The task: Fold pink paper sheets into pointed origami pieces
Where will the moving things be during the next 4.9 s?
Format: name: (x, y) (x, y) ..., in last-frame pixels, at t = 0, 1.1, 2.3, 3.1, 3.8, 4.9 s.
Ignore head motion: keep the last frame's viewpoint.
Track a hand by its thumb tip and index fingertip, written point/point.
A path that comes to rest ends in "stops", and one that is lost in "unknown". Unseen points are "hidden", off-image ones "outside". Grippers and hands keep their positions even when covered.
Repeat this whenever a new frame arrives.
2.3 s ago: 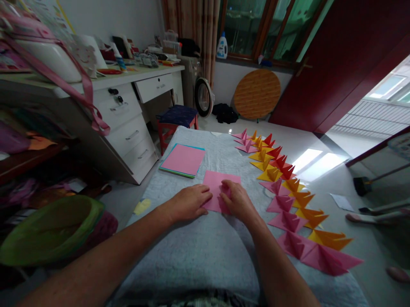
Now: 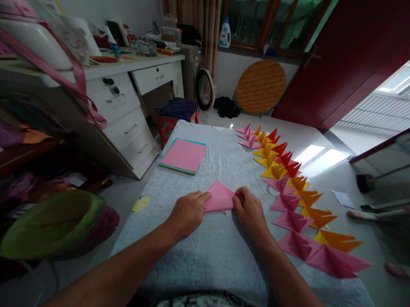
left hand: (201, 204)/(211, 197) (200, 203)/(210, 195) (210, 210)/(213, 207) (219, 234)/(221, 208) (207, 232)/(211, 213) (181, 227)/(186, 217)
right hand: (236, 197)/(234, 199) (235, 195)/(234, 195) (235, 195)/(233, 193) (244, 197)/(240, 192) (220, 228)/(217, 208) (240, 222)/(247, 201)

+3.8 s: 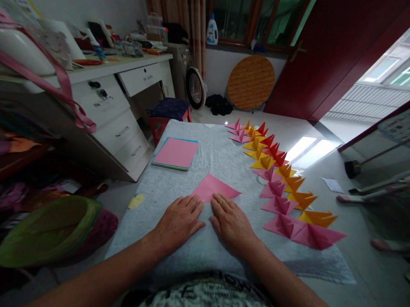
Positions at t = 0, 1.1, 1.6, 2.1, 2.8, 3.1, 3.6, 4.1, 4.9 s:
pink square origami sheet: (212, 189) (210, 191) (212, 189) (211, 190) (209, 190) (211, 181) (203, 182) (207, 192) (210, 193)
left hand: (201, 222)/(204, 205) (176, 219)/(181, 210) (193, 219)/(200, 209) (177, 218)/(184, 212) (203, 203)/(201, 189) (193, 194)/(197, 195) (203, 202)/(206, 204) (201, 206)/(207, 204) (204, 198)/(201, 175)
right hand: (213, 217)/(210, 200) (232, 211)/(238, 191) (205, 231)/(204, 201) (232, 217)/(240, 196) (231, 190)/(226, 191) (235, 185)/(230, 185) (221, 196)/(211, 194) (221, 209)/(210, 204) (223, 196)/(221, 190)

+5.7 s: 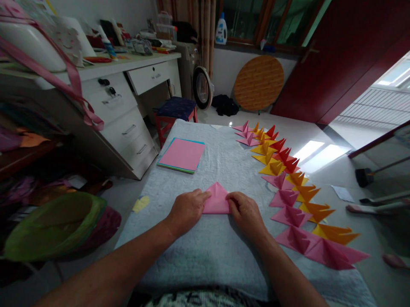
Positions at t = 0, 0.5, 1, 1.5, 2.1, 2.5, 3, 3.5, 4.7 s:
pink square origami sheet: (217, 200) (217, 200) (220, 199) (220, 198) (220, 199) (217, 193) (218, 190) (213, 197) (214, 200)
left hand: (203, 201)/(210, 197) (208, 198)/(210, 194) (220, 210)/(220, 197) (222, 210)/(220, 193) (222, 210)/(220, 193) (219, 208)/(221, 192) (217, 211)/(221, 199) (202, 240)/(210, 214) (189, 229)/(195, 215)
right hand: (231, 201)/(225, 201) (231, 200)/(225, 199) (231, 199)/(225, 199) (232, 199)/(225, 198) (231, 199)/(225, 199) (222, 206)/(215, 197) (221, 206)/(215, 204) (219, 210)/(213, 207) (215, 242)/(213, 210)

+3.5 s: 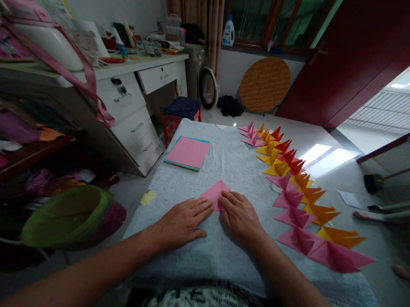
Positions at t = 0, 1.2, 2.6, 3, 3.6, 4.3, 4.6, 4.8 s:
pink square origami sheet: (217, 194) (218, 197) (220, 197) (222, 195) (224, 194) (223, 193) stops
left hand: (206, 235)/(214, 211) (193, 224)/(199, 211) (211, 210)/(211, 189) (210, 199)/(208, 199) (214, 208)/(217, 209) (210, 205)/(211, 207) (210, 204)/(214, 206) (208, 203)/(216, 200)
right hand: (223, 207)/(217, 204) (219, 238)/(217, 207) (234, 208)/(233, 187) (243, 200)/(236, 202) (244, 206)/(232, 202) (238, 213)/(229, 208) (237, 209)/(231, 209) (243, 206)/(235, 202)

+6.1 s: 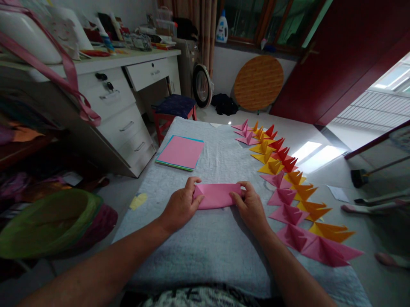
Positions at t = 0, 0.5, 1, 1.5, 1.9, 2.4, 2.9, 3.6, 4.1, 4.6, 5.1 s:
left hand: (201, 196)/(201, 184) (201, 197)/(203, 198) (199, 195)/(203, 195) (198, 195)/(203, 194) (198, 197)/(201, 195) (208, 210)/(214, 200) (218, 235)/(220, 204) (211, 235)/(213, 202) (200, 233)/(205, 204) (195, 238)/(200, 213) (192, 237)/(196, 215)
right hand: (233, 193)/(234, 189) (233, 194)/(234, 184) (234, 193)/(235, 184) (233, 192)/(235, 185) (233, 192)/(236, 185) (235, 192)/(238, 185) (234, 191)/(237, 187) (219, 209)/(212, 199) (213, 221)/(207, 204) (215, 235)/(210, 209) (238, 229)/(237, 206)

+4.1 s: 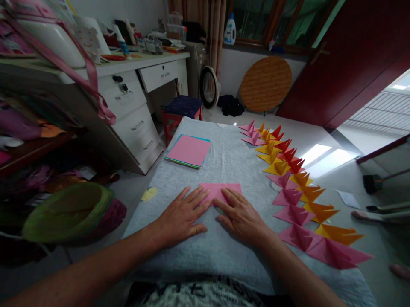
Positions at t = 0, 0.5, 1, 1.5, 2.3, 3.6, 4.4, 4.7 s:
left hand: (206, 228)/(211, 200) (201, 232)/(206, 209) (199, 231)/(202, 210) (206, 211)/(204, 179) (215, 209)/(218, 182) (213, 199)/(218, 191) (207, 200)/(213, 202) (204, 200)/(212, 198)
right hand: (219, 217)/(213, 200) (221, 230)/(216, 205) (242, 226)/(242, 204) (236, 203)/(238, 183) (229, 197)/(228, 183) (242, 195)/(234, 199) (241, 202)/(226, 189) (240, 207)/(225, 196)

